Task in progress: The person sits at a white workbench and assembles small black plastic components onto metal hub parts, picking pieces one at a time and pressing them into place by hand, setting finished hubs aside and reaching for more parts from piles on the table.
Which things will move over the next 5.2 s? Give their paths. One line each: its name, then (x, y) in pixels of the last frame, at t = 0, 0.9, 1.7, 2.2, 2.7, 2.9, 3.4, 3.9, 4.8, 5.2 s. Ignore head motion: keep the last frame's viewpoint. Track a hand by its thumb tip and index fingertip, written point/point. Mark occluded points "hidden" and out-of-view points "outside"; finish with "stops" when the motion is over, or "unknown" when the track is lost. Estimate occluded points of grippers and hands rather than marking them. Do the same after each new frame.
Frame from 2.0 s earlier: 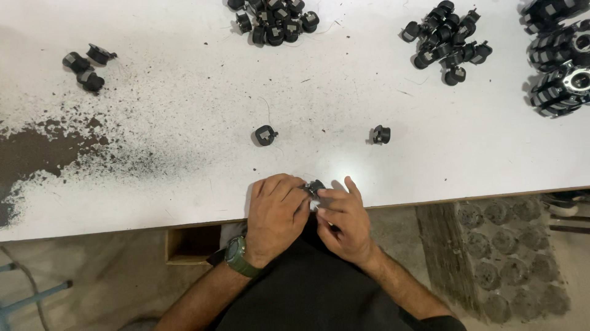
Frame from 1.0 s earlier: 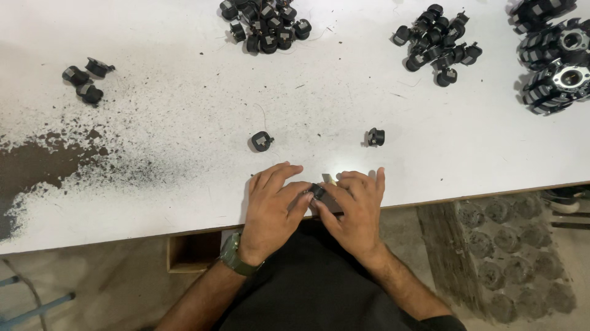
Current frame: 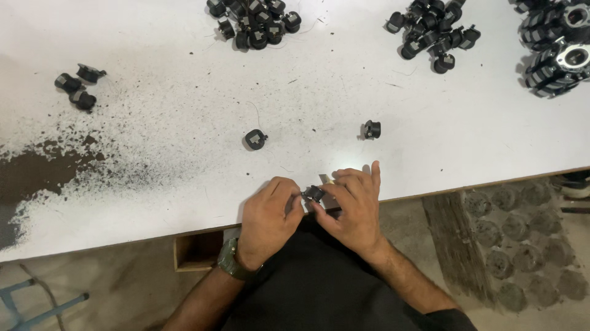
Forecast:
black plastic coil bobbin: (313, 194) (318, 192) (412, 88) stops
black plastic coil bobbin: (255, 139) (255, 139) (302, 178) (309, 186) (308, 187) (309, 187) (308, 186) (307, 185) (303, 185) (306, 190)
small blade tool with cream handle: (333, 178) (328, 209) (331, 167) (327, 175) (325, 212) (326, 210) (326, 213) (325, 216) (321, 173) (328, 177)
left hand: (298, 196)/(295, 193) (308, 205)/(305, 203) (310, 189)/(302, 168) (311, 200)/(308, 188) (299, 201)/(298, 193) (301, 202)/(300, 196) (302, 198)/(301, 196) (299, 198)/(298, 192) (304, 189)/(297, 182) (286, 186)/(286, 180)
right hand: (315, 204)/(323, 188) (322, 200)/(323, 195) (322, 201)/(324, 178) (314, 200)/(322, 183) (319, 208)/(320, 202) (318, 205)/(319, 201) (319, 208)/(318, 203) (316, 210)/(316, 207) (312, 198)/(315, 178) (310, 202)/(316, 185)

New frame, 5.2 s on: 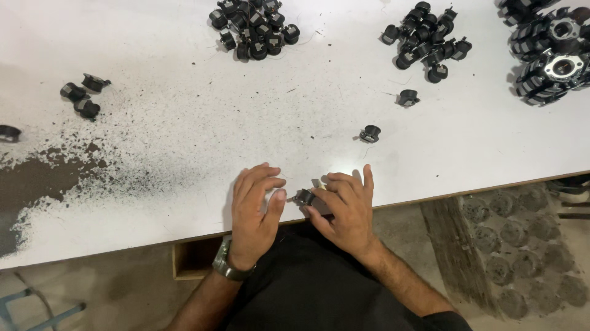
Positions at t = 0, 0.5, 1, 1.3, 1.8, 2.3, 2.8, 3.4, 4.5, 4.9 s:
black plastic coil bobbin: (305, 197) (305, 198) (308, 200) (306, 201) (306, 198) (307, 199) (307, 198) (317, 185) (433, 122) (433, 122)
black plastic coil bobbin: (88, 109) (88, 109) (88, 109) (88, 109) (88, 109) (88, 109) (88, 109) (88, 109) (244, 162) (295, 180)
black plastic coil bobbin: (8, 133) (8, 133) (8, 133) (8, 133) (8, 133) (8, 133) (8, 133) (8, 133) (228, 157) (280, 162)
small blade tool with cream handle: (326, 184) (323, 185) (322, 189) (321, 189) (323, 181) (322, 217) (322, 222) (335, 207) (332, 181) (343, 176)
left hand: (286, 192)/(285, 186) (292, 205)/(290, 200) (301, 203)/(300, 198) (293, 202)/(293, 197) (290, 203)/(287, 196) (294, 205)/(295, 198) (296, 203)/(292, 203) (295, 201)/(292, 198) (294, 188)/(291, 146) (301, 193)/(283, 174)
right hand: (309, 209)/(315, 192) (309, 208)/(316, 194) (308, 211)/(315, 196) (309, 213)/(315, 197) (312, 210)/(316, 191) (313, 216)/(314, 207) (315, 216)/(313, 210) (329, 196)/(327, 191) (333, 189)/(329, 176) (349, 189)/(344, 185)

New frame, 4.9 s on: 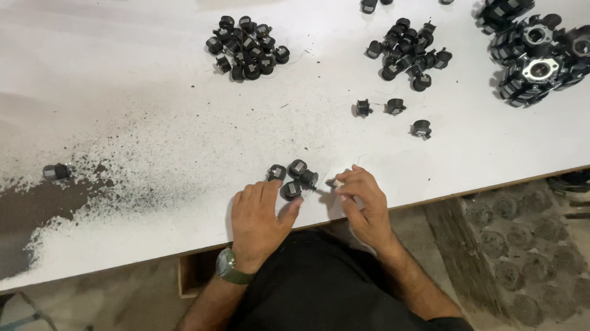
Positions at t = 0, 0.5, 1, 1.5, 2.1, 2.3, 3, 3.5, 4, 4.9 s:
black plastic coil bobbin: (291, 190) (296, 215) (302, 208) stops
small blade tool with cream handle: (337, 184) (309, 194) (312, 194) (313, 193) (319, 197) (335, 193) (320, 232) stops
left hand: (298, 203)/(279, 185) (293, 213)/(291, 200) (295, 248)/(298, 231) (292, 222)/(291, 213) (296, 220)/(293, 215) (295, 220)/(293, 215) (295, 221)/(292, 214) (295, 223)/(292, 216) (298, 218)/(296, 214) (296, 222)/(294, 218)
right hand: (344, 196)/(339, 193) (304, 227)/(304, 201) (303, 220)/(310, 203) (306, 220)/(310, 203) (314, 222)/(317, 209) (330, 210)/(330, 205) (314, 230)/(315, 224) stops

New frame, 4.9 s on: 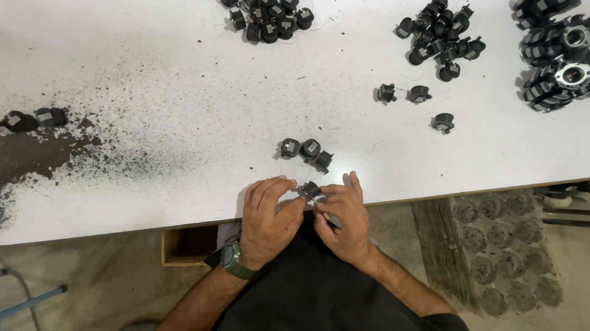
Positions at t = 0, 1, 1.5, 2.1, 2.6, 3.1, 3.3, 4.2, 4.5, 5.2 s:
small blade tool with cream handle: (324, 215) (323, 219) (324, 221) (327, 197) (329, 177) (325, 180) (323, 181) (323, 180) (331, 200) (331, 222)
left hand: (301, 204)/(300, 200) (300, 202)/(301, 194) (297, 204)/(299, 199) (295, 205)/(297, 201) (298, 201)/(296, 187) (293, 203)/(295, 197) (300, 207)/(300, 203) (296, 203)/(294, 196) (299, 202)/(295, 200) (309, 207)/(304, 203)
right hand: (319, 210)/(321, 207) (314, 214)/(318, 213) (312, 212)/(314, 210) (312, 209)/(313, 208) (317, 207)/(324, 185) (310, 206)/(317, 190) (309, 207)/(315, 190) (311, 208)/(317, 191) (323, 210)/(325, 205) (321, 215)/(323, 211)

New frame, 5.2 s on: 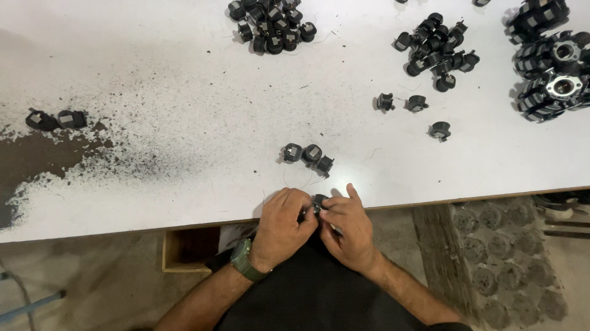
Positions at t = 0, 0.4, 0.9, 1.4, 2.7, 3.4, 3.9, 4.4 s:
black plastic coil bobbin: (319, 202) (389, 146) (457, 97) stops
black plastic coil bobbin: (324, 165) (324, 165) (324, 179) (323, 193) (319, 193) (320, 192) (322, 193) (323, 196)
small blade tool with cream handle: (332, 225) (394, 160) (348, 168) (340, 180) (333, 218) (332, 214) (334, 179) (336, 182)
left hand: (310, 210)/(306, 206) (322, 190)/(311, 172) (322, 191)/(334, 169) (312, 207)/(314, 197) (310, 204)/(307, 201) (307, 207)/(307, 201) (308, 198)/(310, 190) (310, 201)/(310, 193)
right hand: (322, 219)/(324, 214) (386, 163)/(394, 155) (339, 199)/(343, 177) (322, 205)/(330, 185) (325, 213)/(329, 211) (323, 210)/(325, 206) (321, 205)/(328, 186) (322, 207)/(330, 190)

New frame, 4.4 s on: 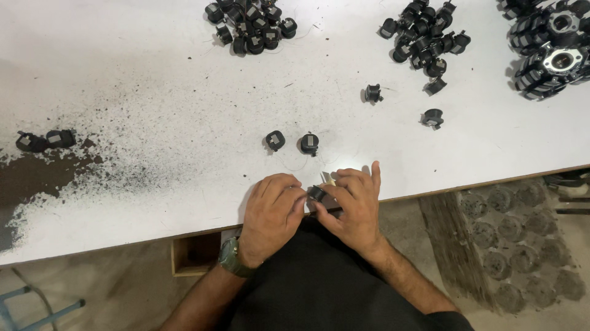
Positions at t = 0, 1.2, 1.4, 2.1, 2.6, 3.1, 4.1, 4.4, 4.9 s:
black plastic coil bobbin: (315, 194) (315, 197) (315, 198) (335, 178) (423, 76) stops
black plastic coil bobbin: (309, 143) (309, 143) (309, 143) (309, 143) (316, 155) (323, 182) (315, 190) stops
small blade tool with cream handle: (328, 178) (331, 215) (330, 217) (352, 196) (360, 153) (334, 168) (329, 212) stops
left hand: (302, 200)/(301, 192) (305, 204)/(300, 201) (305, 206)/(301, 203) (313, 202)/(312, 197) (325, 158)/(321, 148) (297, 194)/(293, 195) (305, 202)/(303, 193) (307, 206)/(306, 198) (306, 199)/(303, 197)
right hand: (317, 205)/(323, 187) (323, 213)/(326, 206) (322, 211)/(323, 206) (340, 191)/(342, 184) (357, 175)/(353, 158) (320, 194)/(330, 175) (322, 209)/(325, 203) stops

